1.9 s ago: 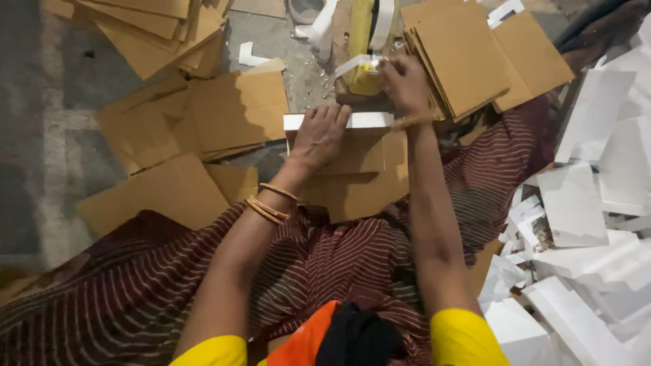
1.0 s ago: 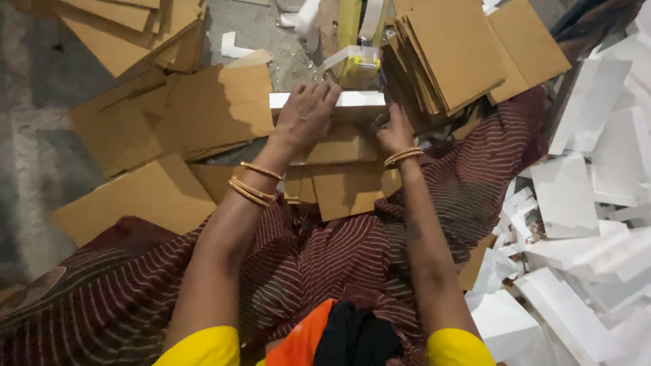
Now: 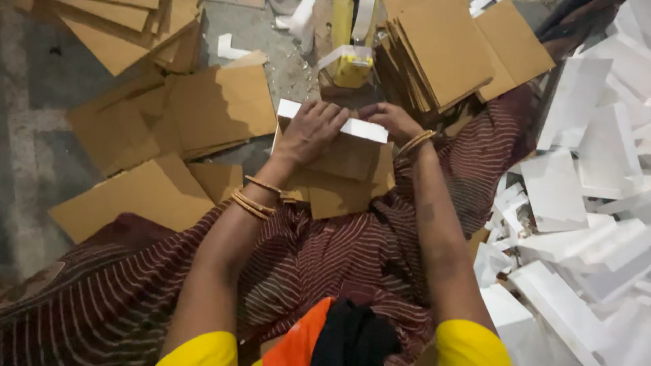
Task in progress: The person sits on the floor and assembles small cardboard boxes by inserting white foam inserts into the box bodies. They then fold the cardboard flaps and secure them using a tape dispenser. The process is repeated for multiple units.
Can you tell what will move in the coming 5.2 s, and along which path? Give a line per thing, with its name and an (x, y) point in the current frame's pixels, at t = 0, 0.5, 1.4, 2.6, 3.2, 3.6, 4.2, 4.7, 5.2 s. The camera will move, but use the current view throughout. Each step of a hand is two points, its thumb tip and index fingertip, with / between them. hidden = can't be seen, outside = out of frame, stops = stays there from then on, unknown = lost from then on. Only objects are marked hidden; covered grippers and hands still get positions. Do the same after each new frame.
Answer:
white foam corner piece with cardboard facing: (331, 139) (329, 138) (348, 141) (372, 131) (372, 136) (364, 144) (366, 141) (367, 137) (418, 116)
left hand: (331, 134)/(346, 112) (329, 131)/(345, 113) (319, 121)/(325, 104) (337, 123)/(337, 99) (330, 123)/(335, 106) (329, 129)/(332, 107) (345, 122)/(359, 83) (370, 117)/(376, 99) (369, 142)/(364, 80)
right hand: (371, 121)/(363, 116) (372, 145)/(375, 124) (364, 74)/(362, 75) (376, 110)/(378, 111) (357, 101)/(360, 99) (380, 106)/(389, 92) (389, 141)/(385, 114) (391, 141)/(385, 109) (444, 143)/(461, 133)

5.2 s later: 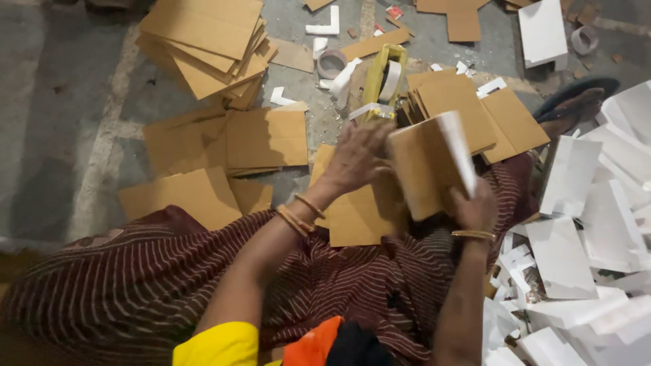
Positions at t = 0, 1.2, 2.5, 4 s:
white L-shaped foam insert: hidden (632, 342) (454, 226) (362, 180)
brown creased cardboard sheet: (361, 208) (372, 210) (367, 179) (356, 213)
left hand: (388, 177)/(389, 125) (360, 207)/(377, 172) (349, 164)/(352, 142) (361, 173)/(370, 156)
right hand: (454, 191)/(470, 184) (570, 328)/(623, 336) (451, 254)/(459, 240) (393, 189)/(406, 156)

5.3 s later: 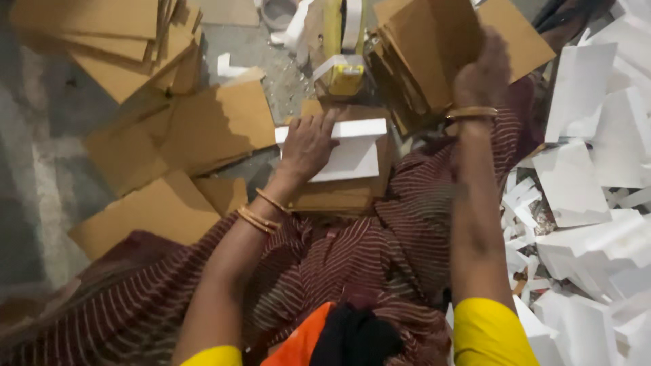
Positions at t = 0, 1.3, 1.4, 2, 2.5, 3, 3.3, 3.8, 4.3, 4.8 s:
white L-shaped foam insert: (336, 145) (337, 137) (339, 132) (338, 129) (334, 124) (325, 131) (321, 130) (308, 122) (313, 124) (319, 121)
brown rectangular cardboard sheet: (437, 49) (340, 163) (340, 160) (338, 158) (330, 154) (324, 159) (319, 158) (316, 151) (318, 152) (322, 149)
left hand: (338, 142)/(333, 111) (327, 138)/(330, 127) (329, 139)/(332, 127) (331, 139)/(335, 120) (297, 140)/(295, 117) (307, 150)/(286, 132) (296, 151)/(287, 123) (313, 126)/(315, 109) (316, 123)/(320, 108) (322, 121)/(325, 105)
right hand: (471, 50)/(490, 20) (362, 150)/(387, 110) (358, 153)/(388, 102) (355, 151)/(377, 107) (364, 140)/(380, 110) (353, 146)/(365, 122) (345, 141)/(366, 121) (362, 141)/(363, 98) (367, 62)/(366, 69) (359, 135)/(356, 135)

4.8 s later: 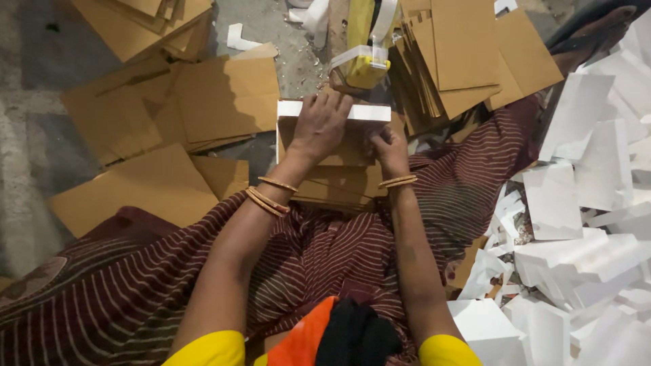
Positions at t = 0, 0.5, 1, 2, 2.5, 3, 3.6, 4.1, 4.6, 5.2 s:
white L-shaped foam insert: (335, 114) (333, 115) (331, 113) (339, 118) (377, 119) (384, 116) (394, 116) (397, 118) (393, 122) (392, 129)
brown rectangular cardboard sheet: (335, 142) (334, 144) (335, 144) (336, 149) (366, 148) (366, 144) (383, 146) (383, 146) (378, 149) (379, 157)
left hand: (340, 114)/(346, 98) (338, 118)/(346, 100) (339, 120)/(347, 103) (338, 121)/(353, 105) (322, 117)/(329, 95) (332, 115)/(337, 96) (366, 123)/(357, 104) (342, 125)/(349, 102) (341, 128)/(348, 105) (357, 139)/(356, 104)
right hand: (371, 133)/(369, 132) (390, 121)/(389, 103) (374, 93)/(366, 88) (380, 141)/(381, 116) (442, 94)/(438, 83) (373, 115)/(372, 114) (358, 135)/(353, 127) (392, 107)/(393, 106) (371, 96)/(374, 91) (362, 109)/(360, 108)

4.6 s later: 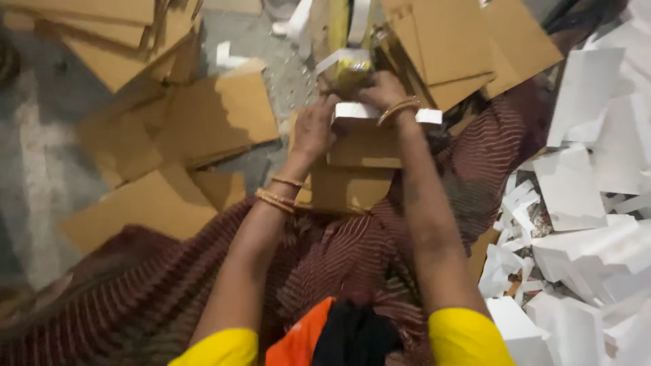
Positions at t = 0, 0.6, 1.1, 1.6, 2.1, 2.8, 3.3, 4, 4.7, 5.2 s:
white L-shaped foam insert: (384, 116) (384, 124) (384, 127) (375, 104) (323, 113) (322, 108) (323, 104) (324, 105) (340, 118) (358, 126)
brown rectangular cardboard sheet: (372, 144) (374, 152) (373, 154) (371, 134) (331, 139) (328, 137) (328, 136) (331, 138) (339, 148) (350, 155)
left hand: (333, 127)/(337, 105) (349, 137)/(344, 103) (341, 135)/(344, 114) (354, 128)/(334, 85) (317, 119)/(322, 104) (320, 111)/(324, 99) (322, 108)/(325, 95) (324, 113)/(328, 98) (337, 127)/(351, 107) (318, 125)/(330, 107)
right hand: (360, 94)/(363, 88) (353, 108)/(352, 107) (358, 96)/(359, 94) (407, 131)/(413, 107) (381, 148)/(393, 126) (361, 48)/(360, 54) (362, 124)/(361, 125) (365, 76)/(360, 84) (386, 117)/(391, 103) (397, 147)/(394, 123)

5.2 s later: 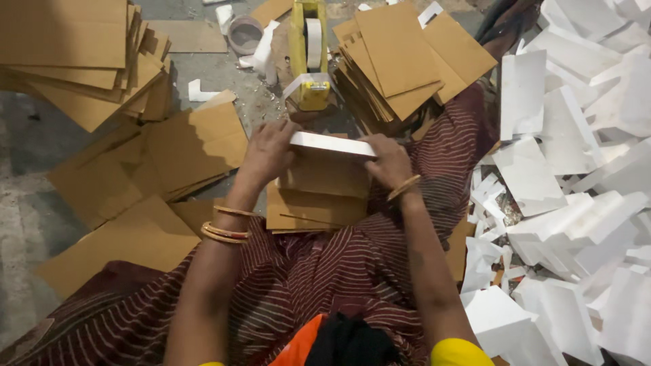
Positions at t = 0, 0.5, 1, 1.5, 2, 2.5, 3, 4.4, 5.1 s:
white L-shaped foam insert: (328, 145) (328, 140) (335, 134) (346, 126) (345, 129) (351, 134) (349, 136) (421, 90) hidden
brown rectangular cardboard sheet: (323, 173) (326, 167) (326, 162) (343, 155) (338, 157) (344, 161) (345, 162) (434, 105) hidden
left hand: (289, 148)/(298, 131) (288, 148)/(295, 126) (292, 142)/(298, 124) (318, 139)/(309, 121) (305, 145)/(306, 126) (306, 146)/(305, 129) (300, 152)/(300, 135) (310, 152)/(287, 122) (315, 167)/(313, 131)
right hand: (366, 160)/(360, 139) (345, 78)/(338, 77) (324, 129)/(322, 128) (318, 152)/(315, 152) (338, 121)/(341, 119) (327, 118)/(329, 116) (343, 115)/(348, 106) (426, 132)/(429, 130) (452, 202)/(461, 180)

